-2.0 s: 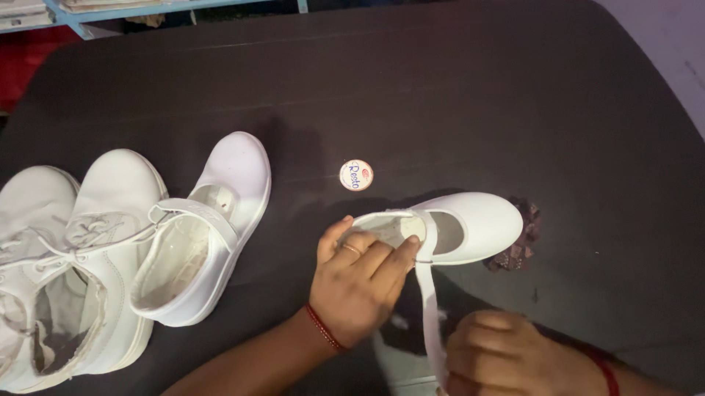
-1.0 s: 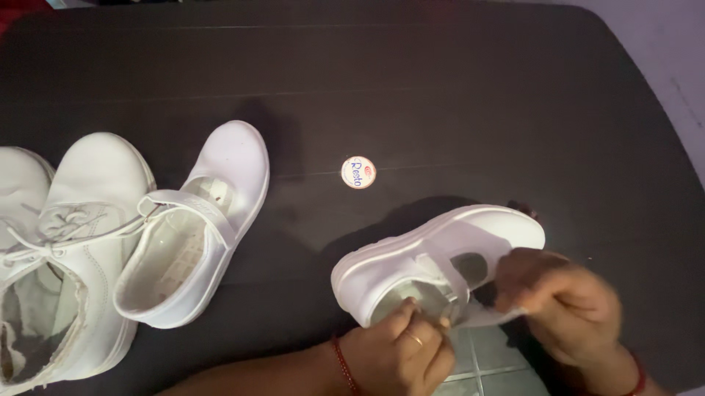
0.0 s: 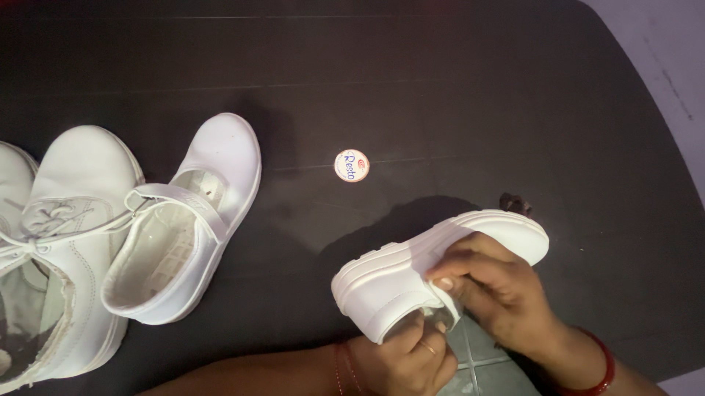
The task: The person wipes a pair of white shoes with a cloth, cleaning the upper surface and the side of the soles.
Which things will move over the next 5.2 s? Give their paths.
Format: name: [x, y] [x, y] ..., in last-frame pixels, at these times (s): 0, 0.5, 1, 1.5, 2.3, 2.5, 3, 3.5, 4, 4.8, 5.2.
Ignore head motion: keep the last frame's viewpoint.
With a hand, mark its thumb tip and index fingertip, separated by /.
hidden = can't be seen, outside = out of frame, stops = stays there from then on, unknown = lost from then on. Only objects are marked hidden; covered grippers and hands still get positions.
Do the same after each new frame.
white strap shoe: [432, 267] [429, 243] [444, 241] [430, 242] [453, 236] [454, 231] [449, 218] [416, 207] [446, 230] [436, 218] [442, 212]
small dark maroon cloth: [514, 205] [514, 205] [509, 231] [543, 206] [467, 277] [466, 278] [455, 251] [451, 243] [434, 254] [440, 252] [442, 269]
left hand: [441, 349]/[426, 337] [425, 309]/[421, 283] [424, 316]/[408, 288] [368, 277]/[364, 264] [424, 296]/[420, 260] [428, 299]/[445, 254] [411, 257]/[425, 218] [383, 233]/[369, 187] [413, 289]/[397, 214] [399, 261]/[391, 200] [405, 252]/[402, 259]
right hand: [441, 285]/[432, 277] [570, 221]/[561, 210] [524, 249]/[512, 237] [574, 187]/[587, 176] [471, 302]/[475, 288] [481, 275]/[480, 264] [477, 258]/[474, 246] [476, 246]/[473, 236] [445, 280]/[442, 265] [470, 247]/[458, 224] [447, 288]/[442, 274]

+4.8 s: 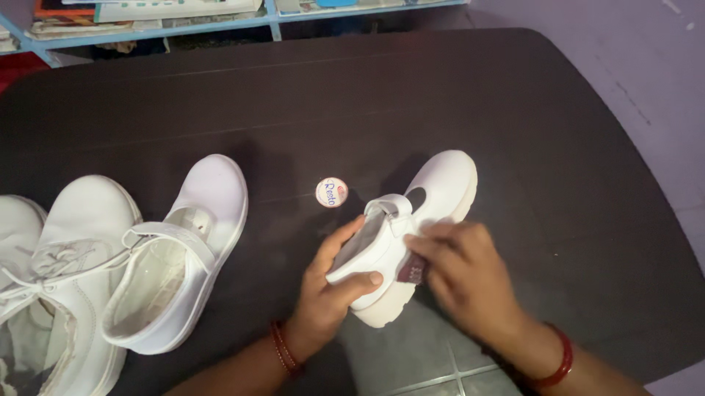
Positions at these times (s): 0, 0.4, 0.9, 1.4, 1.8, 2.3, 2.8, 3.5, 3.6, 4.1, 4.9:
white strap shoe: [405, 236] [411, 231] [409, 231] [422, 225] [412, 225] [417, 222] [418, 221] [416, 240] [414, 246] [414, 230] [388, 245]
small dark maroon cloth: [413, 267] [416, 283] [422, 263] [413, 239] [419, 224] [395, 293] [387, 301] [382, 323] [394, 309] [385, 251] [439, 238]
left hand: [375, 279]/[365, 224] [380, 271]/[381, 278] [374, 268]/[364, 243] [385, 274]/[383, 274] [377, 265]/[379, 270] [388, 273]/[377, 279] [373, 268]/[383, 282] [389, 275]/[370, 273] [384, 273]/[368, 271] [381, 276]/[362, 226] [361, 299]/[379, 240]
right hand: [439, 261]/[422, 240] [422, 301]/[414, 287] [431, 274]/[410, 261] [428, 281]/[406, 255] [427, 276]/[410, 254] [413, 314]/[396, 306] [411, 316]/[390, 297] [411, 356]/[390, 346] [417, 342]/[408, 336] [399, 294]/[388, 256] [433, 270]/[429, 262]

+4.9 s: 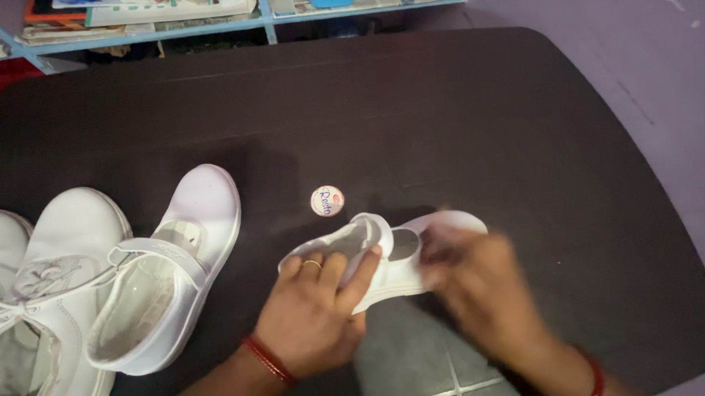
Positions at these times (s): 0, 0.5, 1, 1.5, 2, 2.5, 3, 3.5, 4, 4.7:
white strap shoe: [382, 255] [378, 245] [372, 245] [363, 241] [368, 240] [380, 246] [365, 236] stops
small dark maroon cloth: [435, 247] [388, 276] [425, 251] [454, 231] [459, 220] [408, 272] [438, 266] [461, 277] [435, 274] [381, 298]
left hand: [355, 311]/[373, 250] [357, 303]/[369, 239] [345, 294]/[364, 238] [341, 290]/[354, 228] [342, 290]/[359, 241] [355, 302]/[374, 262] [366, 294]/[379, 266] [381, 302]/[374, 260] [383, 309]/[375, 269] [388, 323]/[370, 293]
right hand: [429, 281]/[425, 273] [408, 298]/[394, 283] [426, 270]/[410, 249] [447, 241]/[455, 230] [455, 239]/[455, 234] [424, 291]/[413, 274] [442, 283]/[436, 268] [463, 289]/[458, 274] [452, 290]/[433, 273] [404, 309]/[388, 293]

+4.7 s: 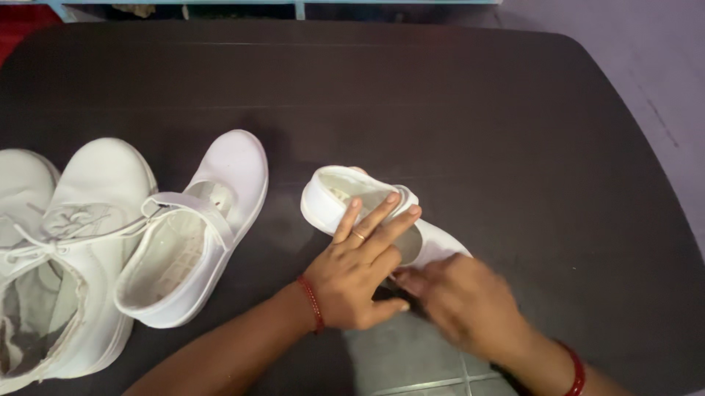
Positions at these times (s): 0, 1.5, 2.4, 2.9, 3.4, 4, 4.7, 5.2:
white strap shoe: [386, 222] [387, 220] [394, 222] [395, 222] [405, 219] [428, 228] [432, 220] [424, 210]
small dark maroon cloth: [399, 279] [464, 273] [472, 298] [438, 298] [416, 325] [404, 285] [401, 295] [440, 229]
left hand: [403, 304]/[388, 274] [408, 298]/[412, 241] [407, 298]/[403, 252] [404, 299]/[397, 254] [403, 323]/[407, 239] [417, 341]/[413, 236] [398, 308]/[407, 226] [403, 302]/[385, 200]
right hand: [420, 293]/[407, 276] [471, 281]/[463, 265] [481, 302]/[472, 297] [455, 316]/[442, 303] [441, 338]/[425, 335] [420, 304]/[403, 283] [418, 319]/[400, 296] [451, 259]/[438, 235]

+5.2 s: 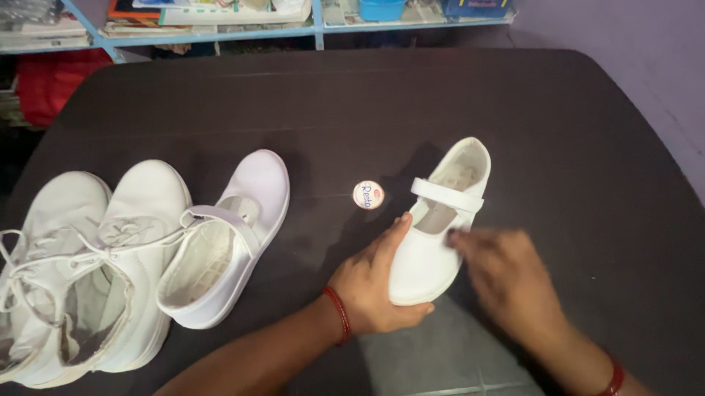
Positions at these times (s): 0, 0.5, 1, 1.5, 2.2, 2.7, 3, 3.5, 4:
small dark maroon cloth: [455, 239] [457, 240] [458, 233] [437, 269] [470, 230] [463, 224] [466, 229] [459, 250] [421, 292]
left hand: [422, 310]/[401, 213] [421, 300]/[399, 215] [417, 296]/[397, 213] [413, 309]/[406, 227] [417, 306]/[403, 226] [411, 301]/[397, 225] [411, 305]/[400, 232] [405, 307]/[405, 230] [400, 298]/[400, 227]
right hand: [467, 268]/[453, 245] [476, 271]/[456, 243] [459, 272]/[455, 251] [449, 290]/[440, 278] [471, 256]/[466, 239] [468, 263]/[459, 238] [468, 255]/[459, 238] [462, 283]/[451, 261] [439, 315]/[424, 296]

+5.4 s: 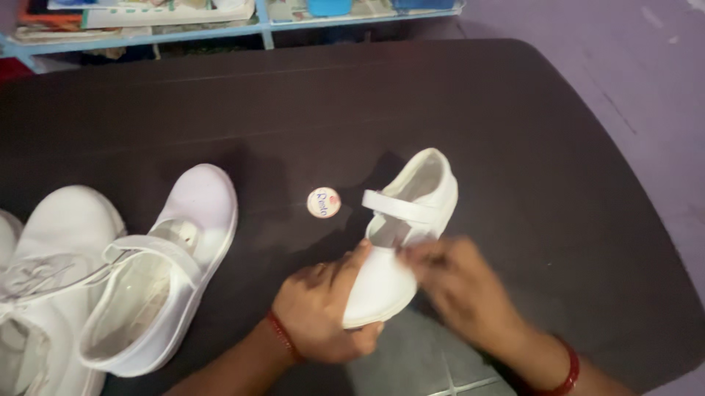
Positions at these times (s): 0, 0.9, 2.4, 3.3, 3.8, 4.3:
small dark maroon cloth: [410, 253] [424, 231] [409, 265] [451, 214] [416, 253] [444, 231]
left hand: [369, 319]/[359, 241] [347, 319]/[355, 245] [354, 241]/[344, 246] [366, 261]/[351, 231] [366, 268]/[351, 235] [388, 293]/[374, 243]
right hand: [420, 278]/[405, 259] [434, 251]/[427, 232] [438, 285]/[415, 263] [461, 236]/[449, 215] [427, 276]/[415, 258] [437, 262]/[436, 246]

